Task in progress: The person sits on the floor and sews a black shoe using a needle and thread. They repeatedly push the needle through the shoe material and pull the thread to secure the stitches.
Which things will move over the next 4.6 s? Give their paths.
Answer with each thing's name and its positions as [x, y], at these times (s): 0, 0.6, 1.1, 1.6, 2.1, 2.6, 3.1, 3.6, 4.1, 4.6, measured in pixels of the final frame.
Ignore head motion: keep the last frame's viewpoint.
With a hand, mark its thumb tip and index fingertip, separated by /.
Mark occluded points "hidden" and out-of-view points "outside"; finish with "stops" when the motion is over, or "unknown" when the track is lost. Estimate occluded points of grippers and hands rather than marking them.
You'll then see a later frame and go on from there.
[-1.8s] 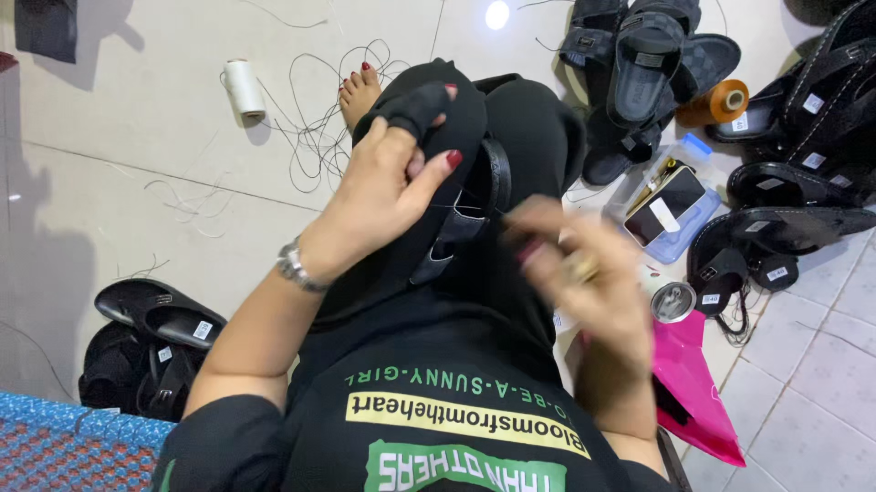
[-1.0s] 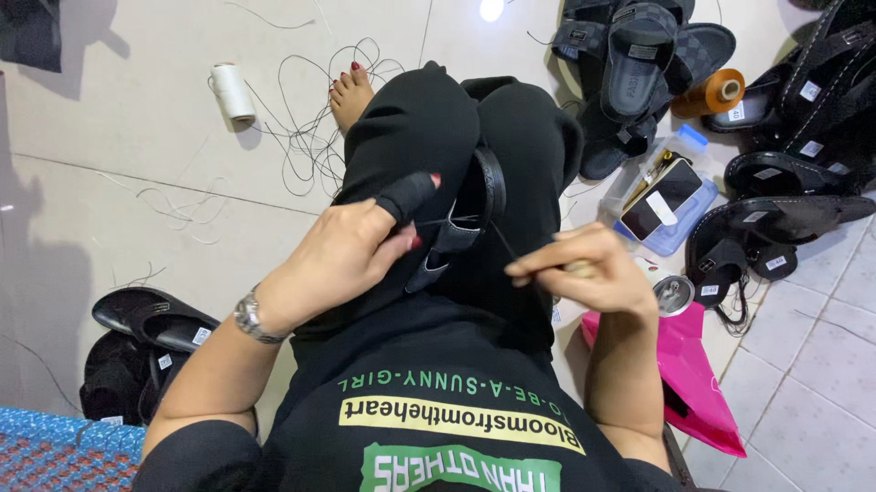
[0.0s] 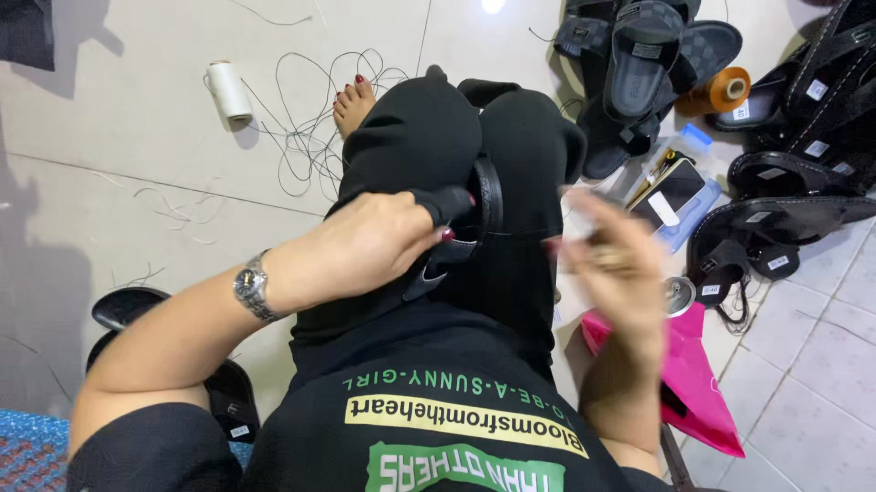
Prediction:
black sandal with grey-edged straps: [475, 219] [487, 209] [489, 226] [489, 226] [489, 233] [487, 224] [491, 231] [493, 231] [494, 208] [485, 219]
wooden-handled sewing awl: [602, 256] [541, 264] [483, 393] [553, 258] [571, 271] [552, 254] [541, 256] [540, 265] [518, 249] [563, 300]
black sewing thread: [315, 134] [314, 122] [318, 133] [308, 139] [306, 111] [306, 111] [306, 111] [313, 130] [321, 119] [319, 112]
left hand: [442, 245]/[448, 222] [478, 190]/[498, 197] [436, 282]/[459, 295] [112, 65]/[77, 36] [520, 223]/[489, 179] [524, 218]/[493, 179] [517, 229]/[489, 184] [456, 266]/[445, 254] [470, 244]/[472, 227] [468, 270]/[483, 211]
right hand: [570, 243]/[586, 207] [502, 241]/[504, 250] [479, 406]/[453, 366] [546, 278]/[515, 243] [567, 300]/[531, 240] [547, 279]/[525, 237] [524, 276]/[520, 243] [527, 293]/[525, 259] [523, 264]/[519, 245] [574, 343]/[570, 284]

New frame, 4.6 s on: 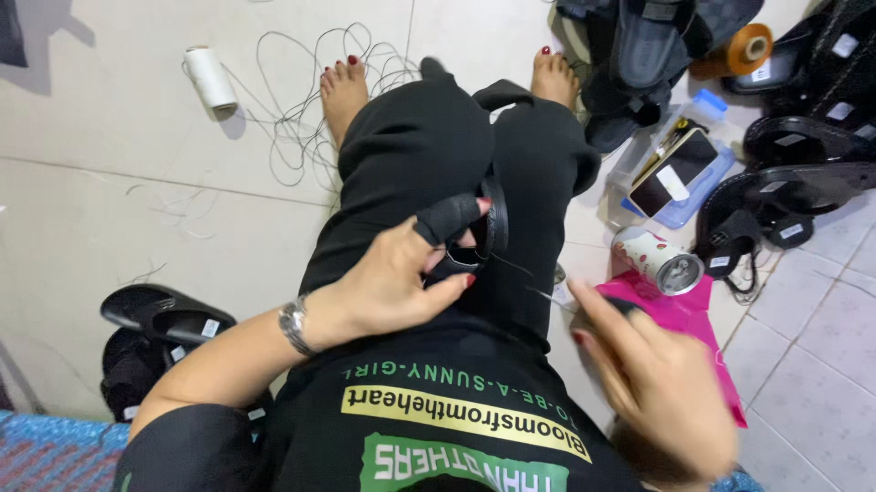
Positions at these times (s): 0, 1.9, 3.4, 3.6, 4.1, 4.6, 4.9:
black sandal with grey-edged straps: [483, 230] [495, 240] [510, 214] [503, 214] [493, 230] [496, 231] [504, 225]
wooden-handled sewing awl: [568, 307] [557, 281] [543, 271] [553, 278] [561, 276] [576, 279] [578, 278]
black sewing thread: [301, 116] [307, 144] [286, 189] [284, 188] [294, 160] [275, 145] [275, 145]
left hand: [468, 281]/[481, 221] [482, 261]/[444, 252] [471, 276]/[442, 279] [479, 292]/[448, 287] [90, 118]/[82, 112] [500, 226]/[509, 180] [532, 224]/[493, 179]
right hand: [579, 351]/[574, 292] [519, 278]/[541, 235] [522, 244]/[543, 204] [513, 276]/[531, 241] [567, 296]/[545, 263] [576, 301]/[534, 252] [569, 302]/[540, 248]

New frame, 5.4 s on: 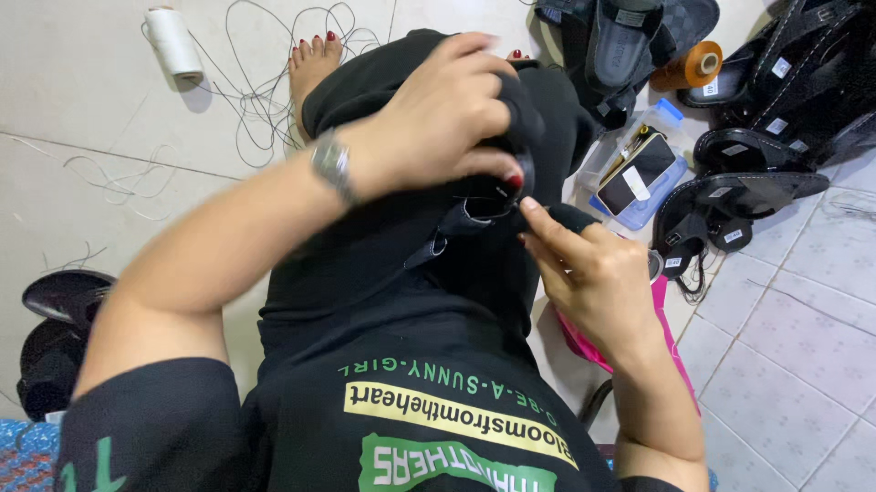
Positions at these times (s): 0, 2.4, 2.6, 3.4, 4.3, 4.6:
black sandal with grey-edged straps: [489, 200] [480, 205] [480, 205] [490, 182] [543, 171] [543, 171]
wooden-handled sewing awl: [550, 235] [791, 271] [742, 265] [543, 244] [616, 342] hidden
black sewing thread: [267, 93] [302, 102] [290, 97] [267, 116] [341, 107] [423, 15]
white paper label strip: [637, 183] [637, 183] [637, 183] [637, 183] [637, 183] [684, 194]
left hand: [520, 192]/[478, 143] [181, 44]/outside [303, 213]/[289, 214] [463, 227]/[456, 210] [200, 78]/[222, 54] [126, 137]/[75, 113]
right hand: [530, 250]/[528, 215] [842, 249]/[824, 248] unknown

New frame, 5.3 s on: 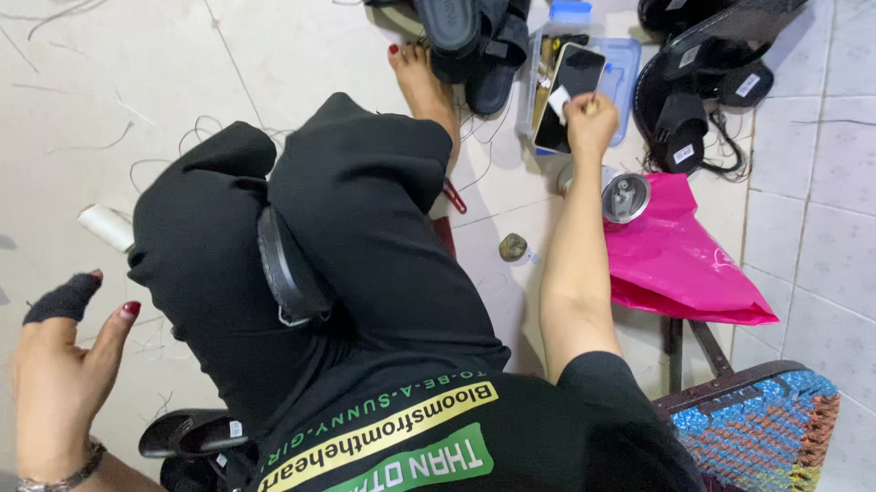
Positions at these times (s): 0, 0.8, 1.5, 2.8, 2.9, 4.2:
black sandal with grey-edged straps: [292, 271] [292, 271] [294, 267] [296, 271] [289, 274] [326, 254]
wooden-handled sewing awl: hidden [541, 259] [380, 296] [373, 288] [352, 314] [408, 337]
black sewing thread: [171, 153] [171, 153] [171, 153] [171, 153] [109, 299] [90, 309]
white paper label strip: [560, 102] [555, 74] stops
left hand: [129, 316]/[95, 282] [271, 346]/[207, 301] [337, 299]/[281, 252] [337, 306]/[282, 261] [314, 347]/[300, 337] [325, 316]/[300, 281]
right hand: [583, 95]/[578, 105] [517, 256]/[531, 263] [384, 298]/[330, 294] [376, 310]/[339, 286] [376, 339]/[344, 321] [369, 344]/[364, 333]

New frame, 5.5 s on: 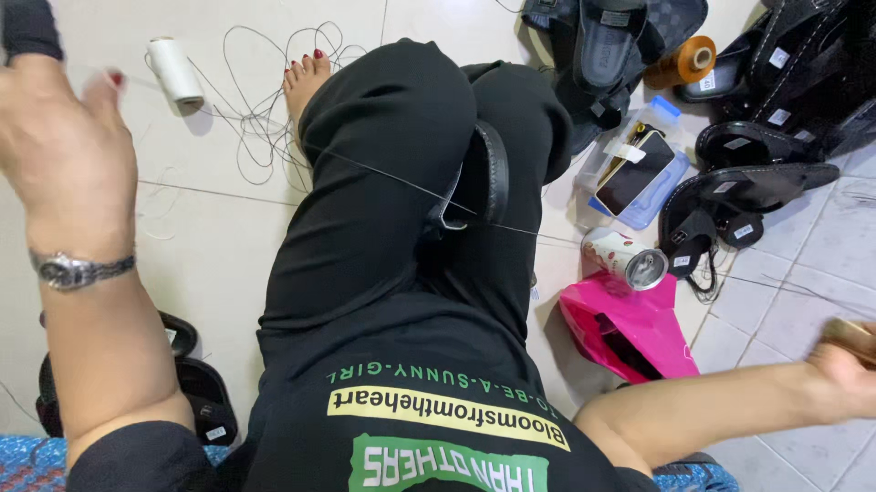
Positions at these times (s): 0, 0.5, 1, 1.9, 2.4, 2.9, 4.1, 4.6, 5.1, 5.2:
black sandal with grey-edged straps: [476, 184] [487, 178] [494, 175] [504, 185] [500, 183] [486, 191] [492, 187] [472, 195] [485, 193] [486, 191]
wooden-handled sewing awl: hidden [531, 254] [548, 286] [564, 244] [539, 225] [517, 248] [593, 265] [701, 287] [539, 269] [533, 262]
black sewing thread: [267, 112] [256, 111] [249, 112] [248, 105] [248, 105] [249, 134] [260, 112] [275, 106] [270, 124] [264, 120]
left hand: [103, 84]/[22, 9] [474, 218]/[442, 220] [476, 217]/[470, 185] [487, 242]/[512, 149] [498, 220]/[507, 160] [443, 306]/[461, 296] [491, 242]/[487, 200] [299, 154]/[289, 153] [468, 244]/[425, 248] [473, 231]/[428, 237]

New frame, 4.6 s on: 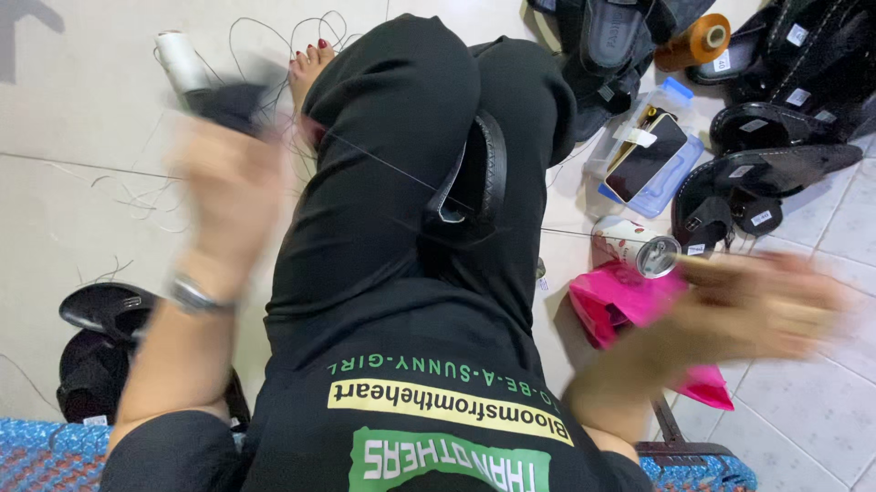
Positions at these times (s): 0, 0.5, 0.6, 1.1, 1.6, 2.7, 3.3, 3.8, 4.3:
black sandal with grey-edged straps: [474, 178] [486, 176] [488, 173] [482, 148] [479, 177] [508, 180] [492, 168] [482, 175] [482, 175]
wooden-handled sewing awl: [712, 271] [543, 253] [537, 246] [513, 217] [510, 315] [565, 257] [534, 234] [509, 247] [516, 244]
black sewing thread: [274, 89] [270, 109] [265, 105] [255, 99] [244, 130] [252, 111] [252, 111] [249, 119] [259, 114]
left hand: [299, 138]/[289, 137] [470, 228]/[427, 233] [475, 215]/[430, 222] [464, 230]/[440, 234] [461, 253]/[429, 263] [496, 225]/[512, 168] [481, 227]/[462, 199] [450, 254]/[430, 252] [446, 270]/[448, 258]
right hand: [747, 267]/[772, 290] [502, 257]/[511, 228] [491, 242]/[499, 242] [484, 206]/[500, 171] [508, 367]/[466, 351] [560, 284]/[528, 225] [520, 260]/[517, 221] [516, 273]/[510, 252] [522, 266]/[523, 248]

